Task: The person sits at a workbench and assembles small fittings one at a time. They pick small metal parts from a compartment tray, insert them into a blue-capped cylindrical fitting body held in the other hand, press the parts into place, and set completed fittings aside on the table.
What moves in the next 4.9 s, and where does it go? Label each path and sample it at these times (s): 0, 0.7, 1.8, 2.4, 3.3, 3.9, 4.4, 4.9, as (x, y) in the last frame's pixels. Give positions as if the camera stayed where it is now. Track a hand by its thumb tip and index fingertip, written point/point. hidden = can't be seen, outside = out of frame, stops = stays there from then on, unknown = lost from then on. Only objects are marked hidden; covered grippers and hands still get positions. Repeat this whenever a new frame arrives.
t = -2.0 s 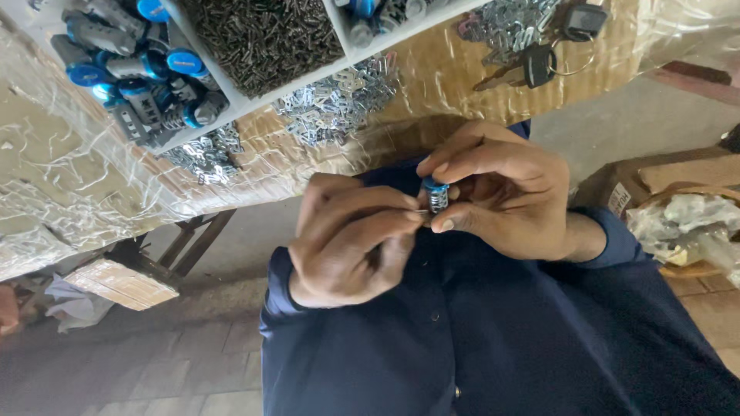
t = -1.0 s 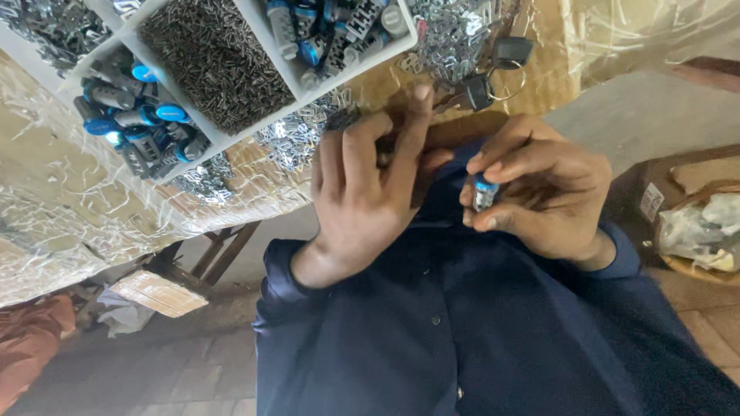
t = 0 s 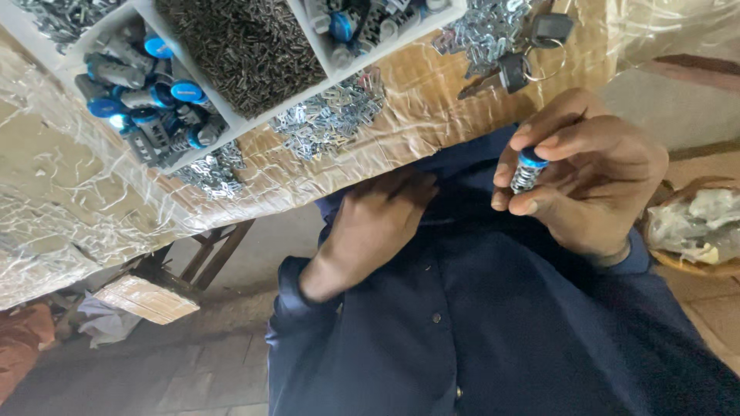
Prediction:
blue-capped cylindrical fitting: (527, 171) (489, 180) (489, 186) (504, 180) (437, 236) (496, 186) (444, 228) (601, 125)
bunch of black-headed keys on a ring: (528, 55) (528, 55) (528, 55) (528, 55) (528, 55) (528, 55) (528, 55) (525, 87)
left hand: (426, 194)/(425, 184) (393, 177)/(394, 151) (408, 141)/(417, 110) (431, 155)/(417, 121) (439, 254)/(427, 227) (420, 178)/(429, 169) (444, 247)/(448, 221) (504, 132)/(487, 111)
right hand: (515, 194)/(539, 143) (485, 203)/(495, 163) (490, 209)/(497, 168) (504, 206)/(512, 166) (456, 256)/(438, 219) (496, 208)/(499, 168) (460, 247)/(448, 218) (606, 134)/(604, 112)

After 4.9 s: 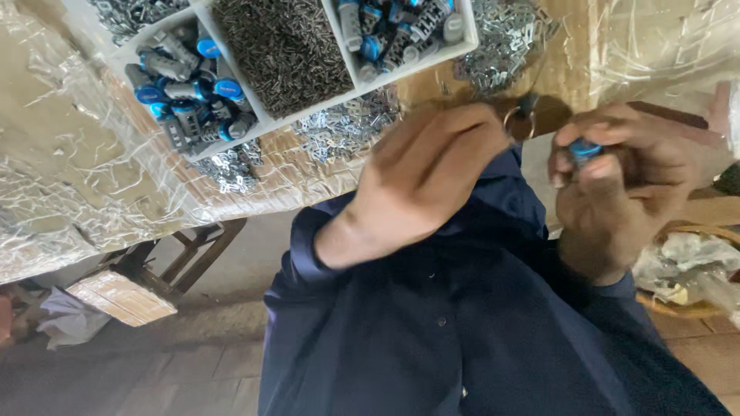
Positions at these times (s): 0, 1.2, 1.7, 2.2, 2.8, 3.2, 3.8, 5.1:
blue-capped cylindrical fitting: hidden hidden outside (344, 29) (346, 73) (342, 72) (345, 29) (339, 46)
left hand: (499, 152)/(487, 131) (329, 177)/(340, 154) (310, 49)/(288, 31) (312, 43)/(292, 27) (317, 87)/(277, 77) (315, 95)/(263, 88) (319, 41)/(283, 29) (318, 47)/(290, 36)
right hand: (587, 163)/(586, 144) (439, 112)/(440, 81) outside (358, 67)/outside (359, 89)/(353, 44) (363, 81)/(352, 59) (367, 66)/outside (361, 78)/(335, 10)

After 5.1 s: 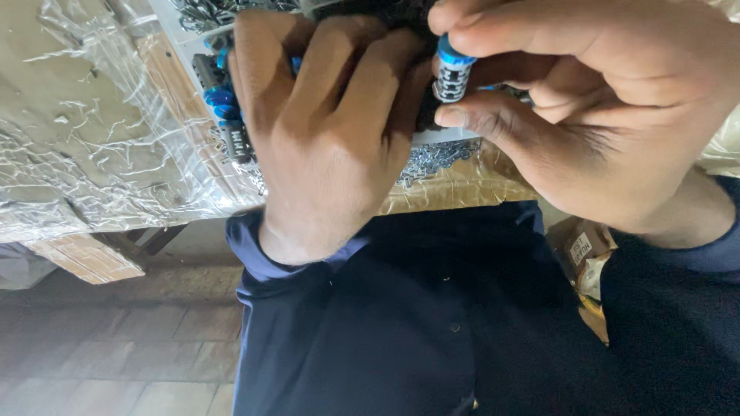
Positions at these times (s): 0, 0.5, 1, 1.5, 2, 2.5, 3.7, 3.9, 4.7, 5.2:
blue-capped cylindrical fitting: (453, 69) (451, 93) (455, 91) (471, 50) (465, 61) (459, 87) (447, 92) (472, 52) (469, 74) (468, 83)
left hand: (419, 60)/(400, 47) (433, 108)/(404, 86) (435, 108)/(410, 96) (437, 72)/(409, 64) (424, 65)/(406, 50) (445, 116)/(421, 88) (451, 105)/(412, 83) (414, 71)/(400, 60) (446, 98)/(424, 84) (435, 125)/(414, 96)
right hand: (462, 106)/(470, 34) (470, 105)/(478, 58) (468, 116)/(483, 57) (466, 99)/(483, 28) (465, 111)/(474, 34) (469, 118)/(487, 60) (459, 114)/(469, 66) (475, 94)/(492, 44) (475, 115)/(493, 56) (470, 117)/(494, 54)

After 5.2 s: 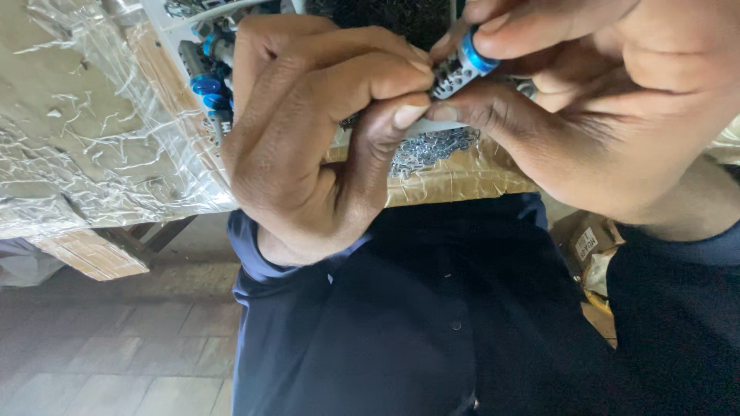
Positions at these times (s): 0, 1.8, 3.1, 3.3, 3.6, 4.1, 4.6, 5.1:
blue-capped cylindrical fitting: (462, 67) (526, 240) (505, 237) (432, 247) (413, 264) (409, 261) (410, 253) (424, 233)
left hand: (427, 111)/(406, 80) (573, 90)/(617, 71) (338, 203)/(335, 194) (352, 193)/(313, 163) (335, 205)/(313, 177) (370, 198)/(331, 164) (362, 201)/(330, 169) (375, 246)/(374, 241)
right hand: (466, 103)/(489, 33) (518, 256)/(544, 237) (499, 255)/(513, 216) (434, 262)/(430, 231) (415, 281)/(409, 252) (409, 277)/(405, 250) (413, 266)/(409, 238) (425, 254)/(423, 216)

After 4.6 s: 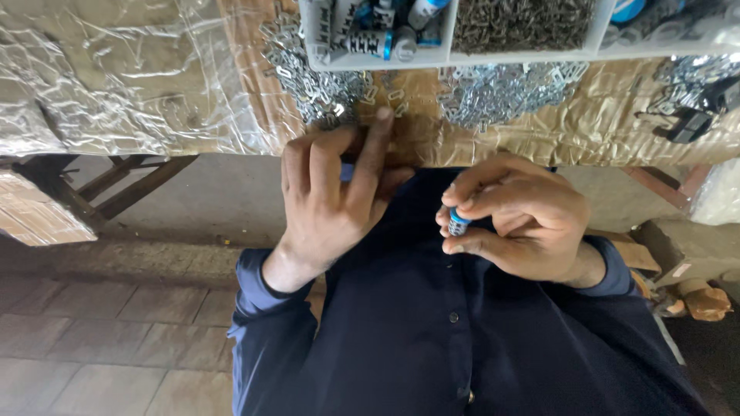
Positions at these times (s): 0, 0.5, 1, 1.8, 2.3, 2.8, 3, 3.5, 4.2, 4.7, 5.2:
blue-capped cylindrical fitting: (458, 223) (474, 204) (438, 220) (475, 204) (478, 200) (458, 217) (484, 223) (513, 210) (520, 238) (568, 216) (550, 205)
left hand: (402, 165)/(384, 119) (418, 212)/(430, 202) (428, 242)/(438, 231) (383, 181)/(381, 186) (467, 214)/(478, 202) (406, 183)/(396, 153) (398, 164)/(404, 143) (504, 225)/(512, 226) (544, 247)/(562, 193) (504, 202)/(520, 188) (537, 227)/(567, 218)
right hand: (455, 238)/(462, 205) (468, 228)/(480, 182) (446, 245)/(450, 218) (473, 224)/(484, 180) (477, 226)/(488, 190) (454, 243)/(461, 196) (482, 246)/(498, 203) (512, 232)/(528, 193) (526, 253)/(540, 227) (555, 236)/(585, 199) (540, 226)/(562, 193)

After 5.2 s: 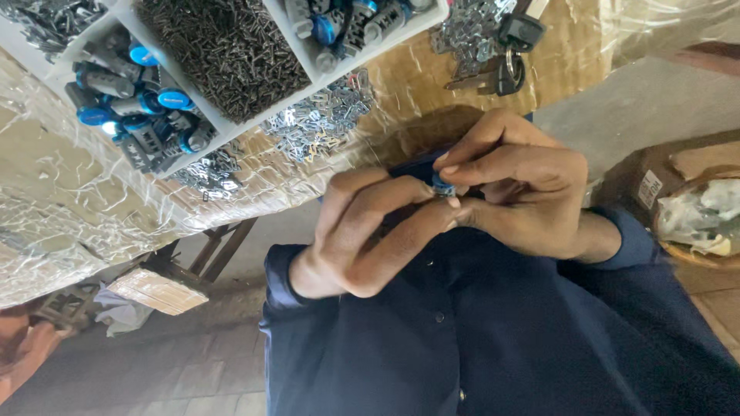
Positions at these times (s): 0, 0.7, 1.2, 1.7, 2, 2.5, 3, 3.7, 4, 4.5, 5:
blue-capped cylindrical fitting: (444, 187) (487, 186) (421, 213) (519, 193) (476, 186) (412, 214) (588, 121) (422, 126) (428, 129) (422, 133) (421, 137)
bunch of black-headed keys on a ring: (513, 55) (513, 55) (513, 55) (513, 55) (513, 55) (513, 55) (513, 55) (263, 291) (397, 214) (396, 171) (397, 172)
left hand: (443, 212)/(442, 202) (430, 160)/(424, 156) (407, 235)/(415, 236) (439, 131)/(430, 103) (352, 152)/(342, 160) (409, 231)/(411, 219) (509, 98)/(484, 67) (347, 299)/(329, 289) (390, 212)/(398, 187) (407, 155)/(398, 149) (408, 163)/(398, 162)
right hand: (448, 209)/(445, 173) (484, 208)/(493, 166) (430, 235)/(416, 192) (509, 211)/(521, 166) (474, 211)/(478, 164) (424, 231)/(410, 200) (571, 124)/(601, 107) (419, 128)/(422, 123) (430, 125)/(433, 130) (431, 123)/(431, 127) (436, 133)/(433, 134)

